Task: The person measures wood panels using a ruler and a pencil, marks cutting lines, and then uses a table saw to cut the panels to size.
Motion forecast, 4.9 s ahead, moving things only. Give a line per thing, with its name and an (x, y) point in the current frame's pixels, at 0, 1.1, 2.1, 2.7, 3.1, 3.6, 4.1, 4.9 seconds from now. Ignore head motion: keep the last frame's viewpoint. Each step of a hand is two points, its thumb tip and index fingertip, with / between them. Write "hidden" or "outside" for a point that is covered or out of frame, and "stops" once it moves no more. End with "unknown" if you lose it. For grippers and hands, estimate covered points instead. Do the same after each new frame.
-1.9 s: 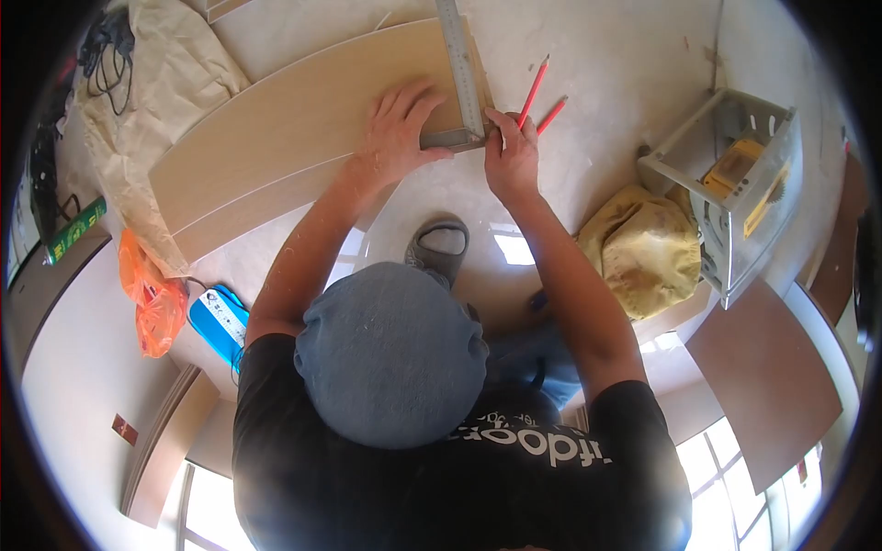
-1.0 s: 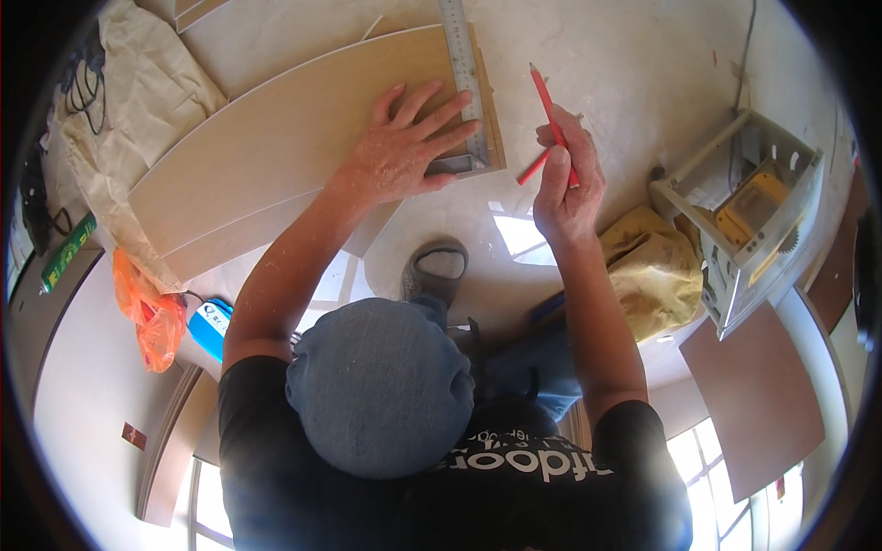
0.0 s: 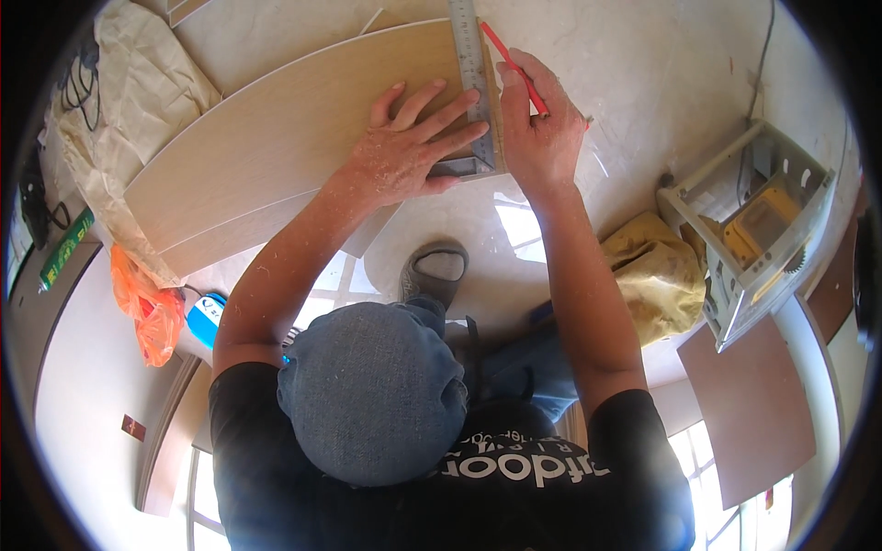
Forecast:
metal try square: (474, 85) (479, 91) (368, 90) (288, 135) (225, 211) (144, 391) hidden (211, 25)
red carpenter pencil: (515, 69) (530, 128) (630, 351) (626, 349) (631, 338) (711, 484) (707, 420) (588, 147)
light wood panel: hidden hidden (623, 329) (622, 328) (621, 329) (684, 463) outside (310, 121)
left hand: (449, 184)/(484, 132) (452, 178)/(487, 128) (334, 155)/(340, 132) (301, 173)/(299, 153) (285, 200)/(283, 181) (156, 399)/(143, 383) unknown
right hand: (511, 78)/(513, 61) (531, 128)/(527, 130) (625, 324)/(623, 338) (621, 322)/(620, 333) (626, 322)/(620, 322) (715, 471)/(718, 461) (712, 521)/(765, 459) (534, 142)/(524, 127)

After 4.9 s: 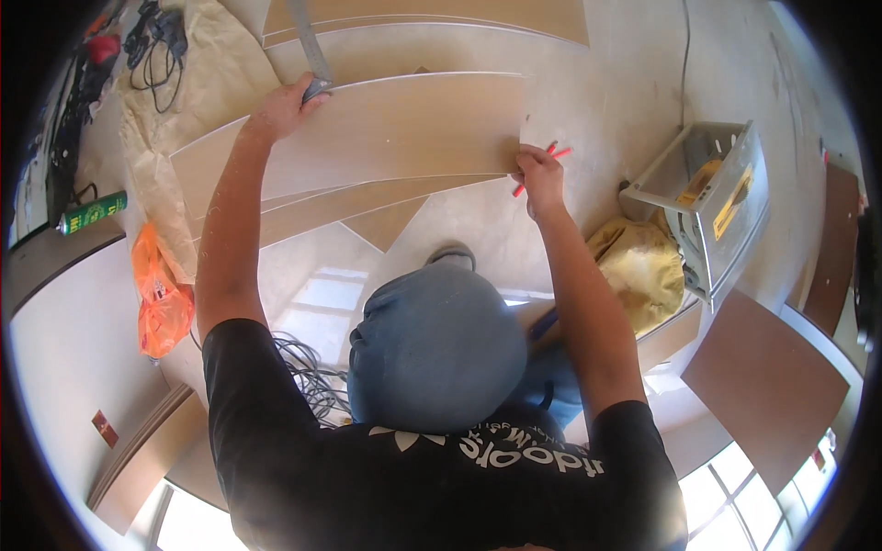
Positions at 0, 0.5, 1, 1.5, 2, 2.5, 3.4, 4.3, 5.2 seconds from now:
metal try square: (311, 50) (379, 67) (481, 119) (487, 119) (490, 115) (489, 117) (488, 115) (492, 123) (393, 156)
red carpenter pencil: (557, 154) (549, 119) (545, 131) (544, 132) (551, 132) (538, 114) (507, 86) (517, 139) (641, 381)
light wood panel: (668, 337) (668, 337) (668, 337) hidden hidden hidden hidden hidden (625, 353)
left hand: (326, 97)/(317, 83) (392, 123)/(372, 105) (454, 183)/(463, 162) (466, 174)/(482, 131) (472, 178)/(496, 133) (470, 179)/(494, 136) (473, 180)/(493, 138) (471, 177)/(496, 135) (382, 190)/(377, 171)
right hand: (520, 155)/(512, 148) (509, 139)/(507, 134) (505, 150)/(502, 138) (505, 154)/(504, 145) (519, 157)/(514, 142) (535, 140)/(543, 125) (516, 106)/(514, 92) (529, 166)/(528, 162) (626, 373)/(625, 382)

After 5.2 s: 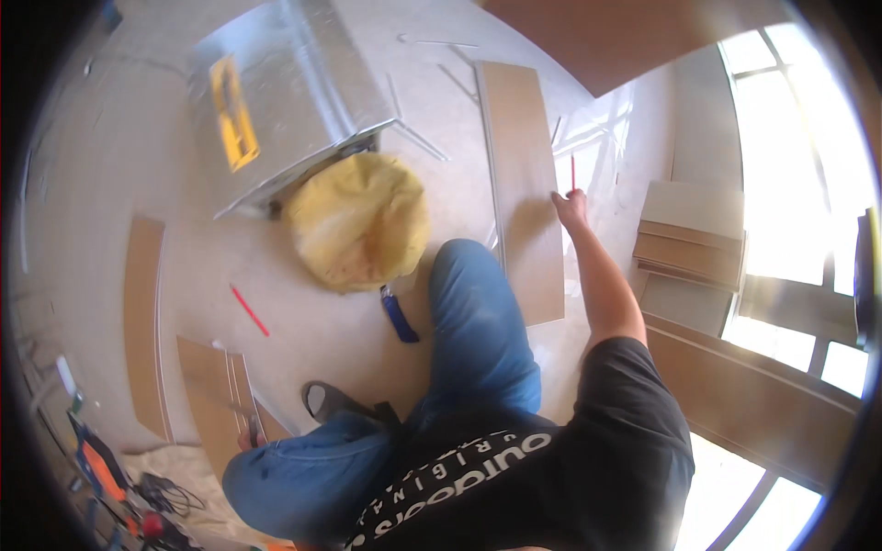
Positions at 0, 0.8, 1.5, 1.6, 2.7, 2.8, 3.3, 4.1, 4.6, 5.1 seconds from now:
metal try square: (238, 402) (220, 441) (144, 511) (141, 506) (157, 413) (162, 408) (168, 431) (198, 344) stops
red carpenter pencil: (573, 174) hidden hidden hidden (218, 357) (221, 362) (206, 331) (201, 335) (202, 322) (196, 328)
light wood panel: (524, 190) (544, 195) (120, 461) (136, 457) (212, 402) (209, 397) (224, 406) (214, 421) stops
left hand: (258, 420)/(249, 414) (234, 452)/(231, 447) (150, 509)/(145, 497) (158, 491)/(156, 487) (187, 428)/(181, 424) (186, 426)/(179, 421) (190, 440)/(184, 438) (240, 373)/(224, 367) (234, 375)/(203, 355) (237, 376)/(208, 353)
right hand: (552, 194)/(568, 195) (554, 153)/(553, 152) unknown

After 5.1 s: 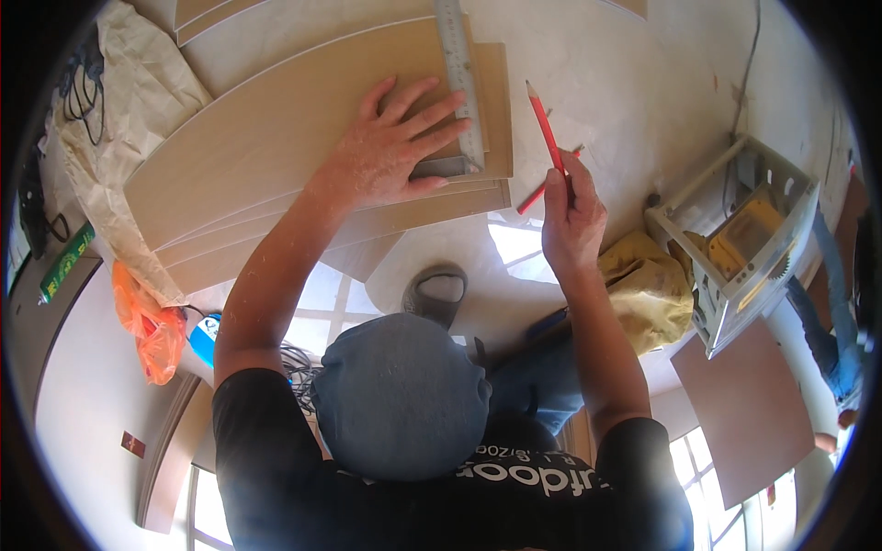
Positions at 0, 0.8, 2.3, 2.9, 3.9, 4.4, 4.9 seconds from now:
red carpenter pencil: (547, 135) (516, 95) (505, 142) (668, 333) (499, 313) stops
red carpenter pencil: (535, 196) (535, 196) (535, 196) (535, 196) (527, 183) (542, 172) (523, 170)
left hand: (435, 178)/(466, 124) (444, 184)/(472, 127) (441, 178)/(468, 123) (426, 156)/(459, 109) (433, 156)/(463, 107) (437, 166)/(466, 117) (436, 167)/(472, 117)
right hand: (557, 175)/(559, 154) (526, 132)/(523, 99) (525, 166)/(520, 154) (653, 355)/(668, 321) (542, 183)/(535, 170) (527, 160)/(525, 144) (512, 161)/(513, 143)

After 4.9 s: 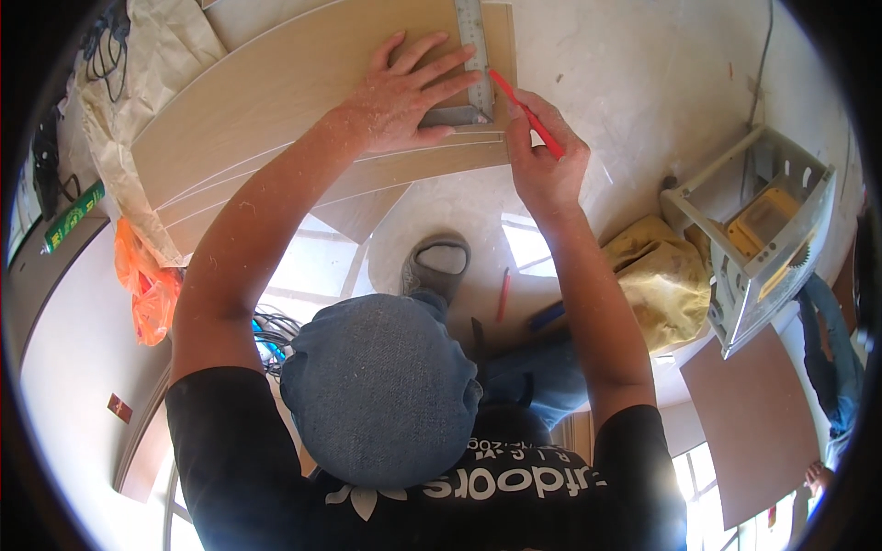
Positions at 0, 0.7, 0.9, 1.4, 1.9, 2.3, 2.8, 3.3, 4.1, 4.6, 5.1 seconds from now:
metal try square: (475, 55) (477, 59) (477, 60) (478, 62) (477, 61) (479, 61) (477, 61) (478, 61) (475, 65) (436, 74) (338, 169)
red carpenter pencil: (526, 114) (528, 109) (526, 111) (535, 120) (536, 116) (530, 113) (537, 113) (523, 114) (545, 192) (645, 373) (601, 383)
right hand: (518, 114)/(519, 97) (516, 109)/(520, 94) (518, 110)/(520, 94) (528, 111)/(524, 104) (531, 112)/(527, 101) (522, 106)/(523, 95) (530, 109)/(528, 96) (514, 114)/(515, 99) (537, 182)/(539, 166) (627, 362)/(634, 353) (593, 352)/(601, 367)

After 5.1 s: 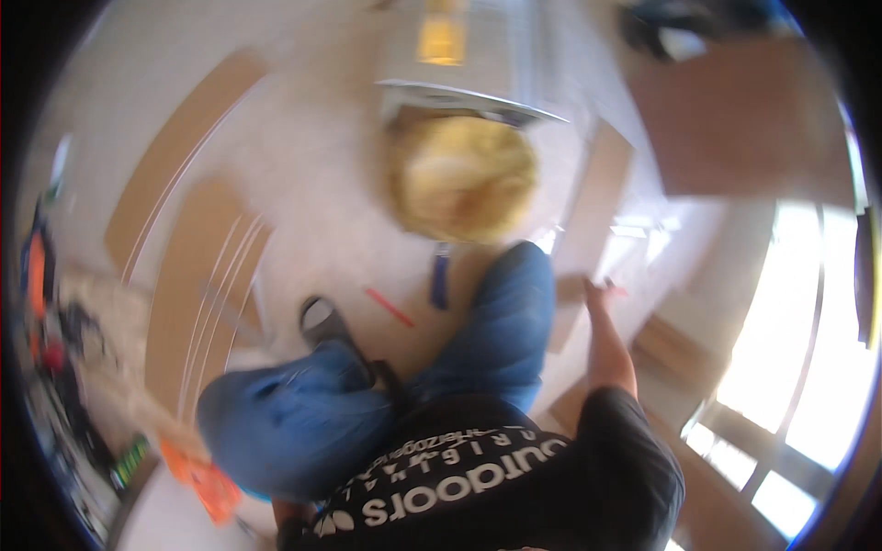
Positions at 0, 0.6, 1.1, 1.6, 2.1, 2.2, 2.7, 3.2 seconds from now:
metal try square: (232, 314) (197, 321) (198, 362) (129, 374) (139, 304) (155, 302) (169, 305) (161, 344)
red carpenter pencil: (616, 291) (599, 258) (738, 258) hidden hidden hidden (278, 205) (269, 160)
light wood panel: (590, 227) (565, 231) (693, 202) outside (199, 247) (207, 250) (209, 273) (186, 287)
left hand: (288, 355)/(280, 339) (253, 347)/(242, 333) (255, 395)/(241, 386) (194, 367)/(173, 351) (198, 332)/(178, 329) (199, 340)/(187, 334) (190, 360)/(190, 365) (185, 372)/(179, 372)
right hand: (582, 279)/(607, 281) (572, 250)/(582, 258) (712, 241)/(706, 243) outside (199, 260)/(206, 236) (202, 271)/(210, 246) (251, 217)/(255, 209) (254, 199)/(254, 190)

